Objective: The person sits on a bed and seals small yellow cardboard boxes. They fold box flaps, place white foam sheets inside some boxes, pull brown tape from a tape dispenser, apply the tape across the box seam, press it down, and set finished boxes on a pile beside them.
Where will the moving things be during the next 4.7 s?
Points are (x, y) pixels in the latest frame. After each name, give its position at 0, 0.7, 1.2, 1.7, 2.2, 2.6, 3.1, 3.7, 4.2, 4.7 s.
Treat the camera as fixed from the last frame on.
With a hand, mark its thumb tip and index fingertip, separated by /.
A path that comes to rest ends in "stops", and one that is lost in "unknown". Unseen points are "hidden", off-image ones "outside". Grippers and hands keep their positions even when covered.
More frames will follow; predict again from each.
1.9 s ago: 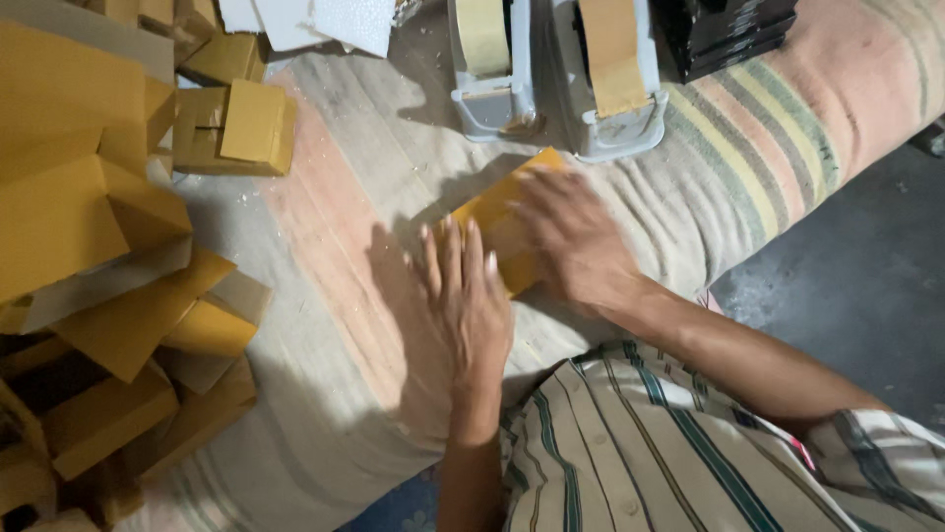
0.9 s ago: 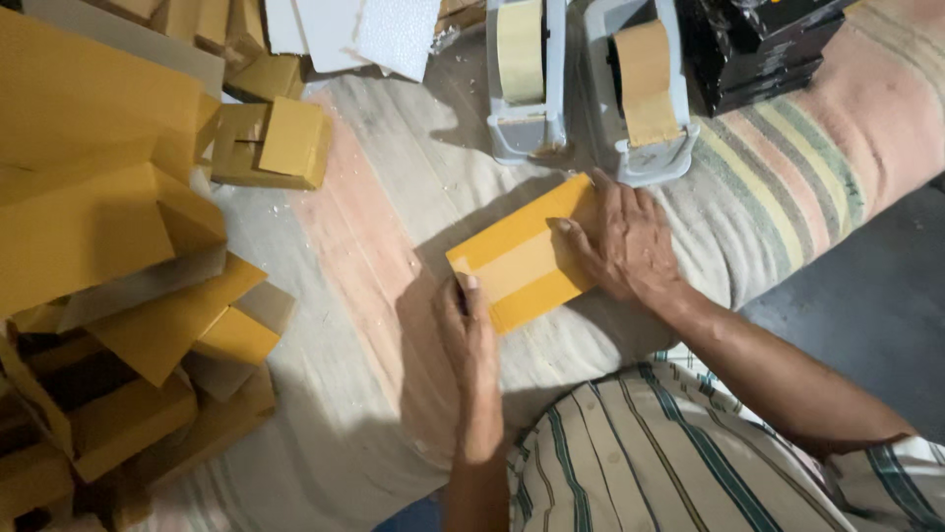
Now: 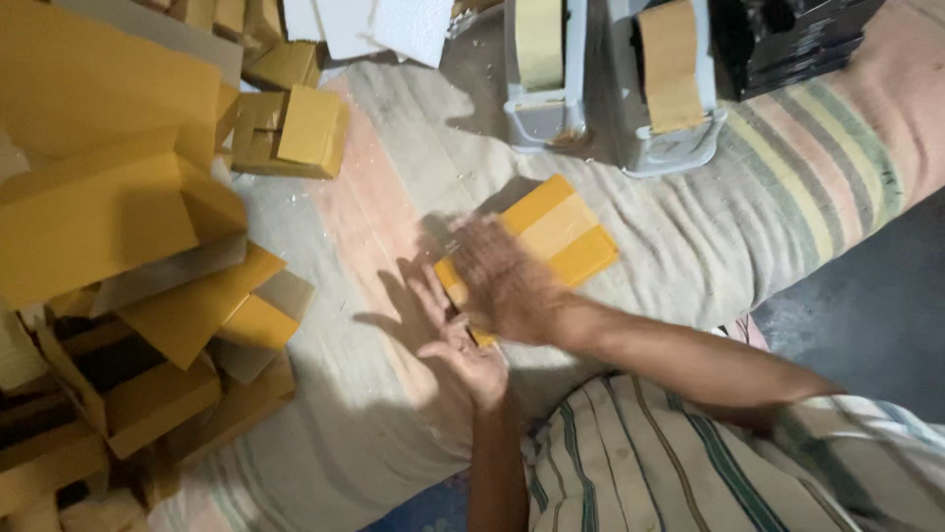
taped yellow cardboard box: (526, 260) (521, 260) (536, 251) (532, 249) (535, 257) (524, 263) (519, 260) (528, 262) (580, 301) outside
left hand: (416, 350)/(383, 298) (434, 334)/(430, 262) (435, 334)/(434, 269) (475, 226)/(476, 219) (455, 233)/(448, 222) (546, 325)/(479, 278) (436, 270)/(421, 255) (456, 250)/(444, 254) (458, 313)/(456, 257) (544, 273)/(538, 256)
right hand: (457, 320)/(455, 248) (512, 259)/(530, 180) (469, 263)/(464, 199) (515, 226)/(522, 206) (549, 204)/(552, 172) (544, 320)/(543, 229) (498, 282)/(502, 223) (549, 278)/(531, 194) (649, 351)/(628, 263) outside

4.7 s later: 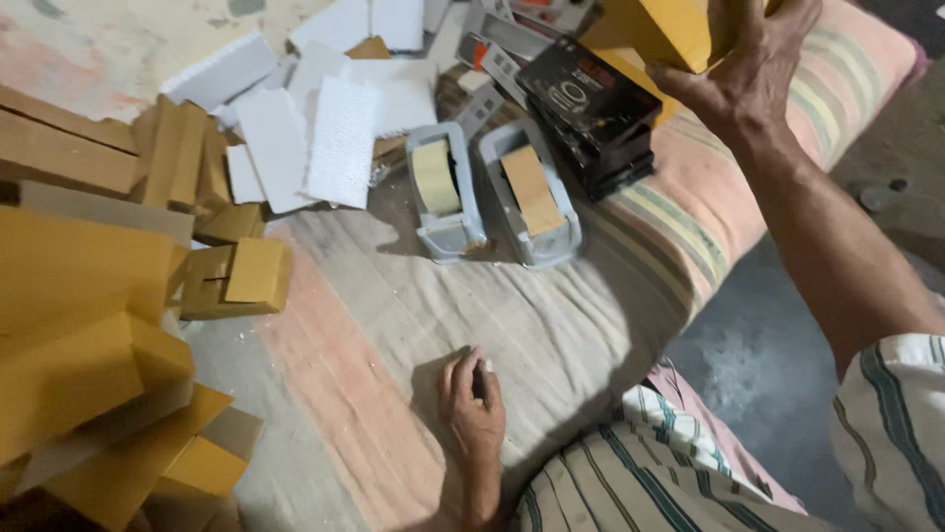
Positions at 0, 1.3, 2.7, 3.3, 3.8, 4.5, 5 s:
taped yellow cardboard box: (697, 22) (669, 56) hidden hidden hidden hidden hidden
open yellow cardboard box: (83, 396) (83, 396) (83, 396) (347, 304) (511, 397) (506, 394) (503, 385)
left hand: (484, 364)/(476, 349) (485, 366)/(479, 352) (218, 384)/(196, 397) (353, 437)/(344, 425) (463, 433)/(437, 434) (473, 407)/(429, 368) (378, 444)/(396, 391)
right hand: (661, 84)/outside (705, 81)/(714, 24) (476, 335)/(466, 306) (528, 296)/(515, 269) (550, 377)/(547, 281) (529, 361)/(540, 236) (549, 316)/(524, 237)

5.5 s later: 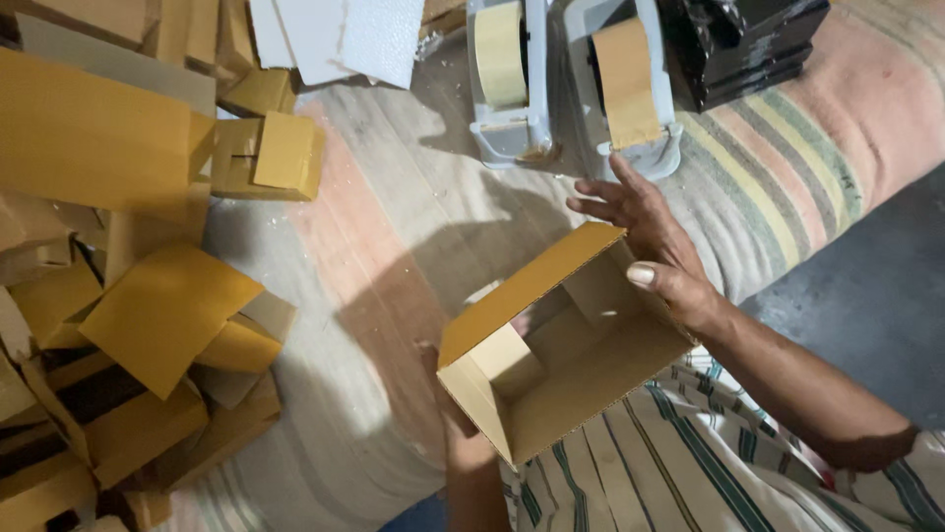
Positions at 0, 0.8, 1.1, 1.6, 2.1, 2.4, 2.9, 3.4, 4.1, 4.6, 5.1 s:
open yellow cardboard box: (558, 343) (561, 342) (554, 341) (553, 340) (558, 355) (560, 339) (527, 308) (531, 287) (523, 270) (510, 275) (507, 278)
left hand: (419, 350)/(489, 316) (413, 313)/(479, 283) (401, 321)/(464, 276) (381, 348)/(436, 283) (418, 411)/(457, 318) (416, 361)/(449, 315) (419, 368)/(421, 325) (429, 285)/(443, 255) (421, 270)/(448, 247) (402, 286)/(416, 265) (400, 296)/(418, 272)
right hand: (630, 274)/(610, 154) (637, 247)/(598, 249) (629, 239)/(600, 219) (627, 227)/(589, 235) (626, 234)/(600, 257) (637, 228)/(596, 245) (582, 214)/(568, 230) (573, 234)/(595, 198) (581, 214)/(577, 178) (563, 214)/(573, 179) (563, 213)/(574, 184)

